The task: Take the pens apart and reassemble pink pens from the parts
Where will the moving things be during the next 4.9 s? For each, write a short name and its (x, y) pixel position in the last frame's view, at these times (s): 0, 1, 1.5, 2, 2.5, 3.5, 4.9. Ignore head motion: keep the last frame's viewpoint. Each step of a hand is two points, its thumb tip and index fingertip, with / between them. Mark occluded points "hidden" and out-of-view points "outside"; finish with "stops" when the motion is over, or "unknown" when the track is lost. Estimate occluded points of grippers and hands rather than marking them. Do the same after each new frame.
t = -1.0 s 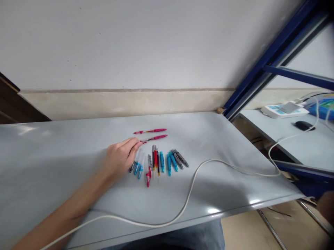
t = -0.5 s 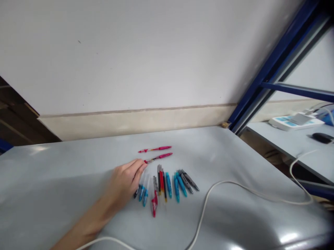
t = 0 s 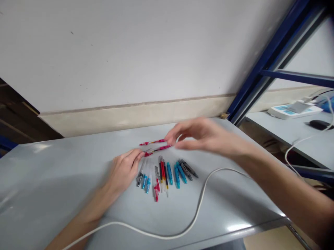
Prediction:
pink pen with dark refill: (158, 149) (153, 151) (152, 152) (150, 152) (155, 150) stops
left hand: (141, 154)/(143, 158) (141, 156)/(143, 160) (142, 156)/(144, 159) (141, 156)/(144, 160) (141, 159)/(146, 163) (142, 163)/(155, 158) (152, 164)/(157, 163)

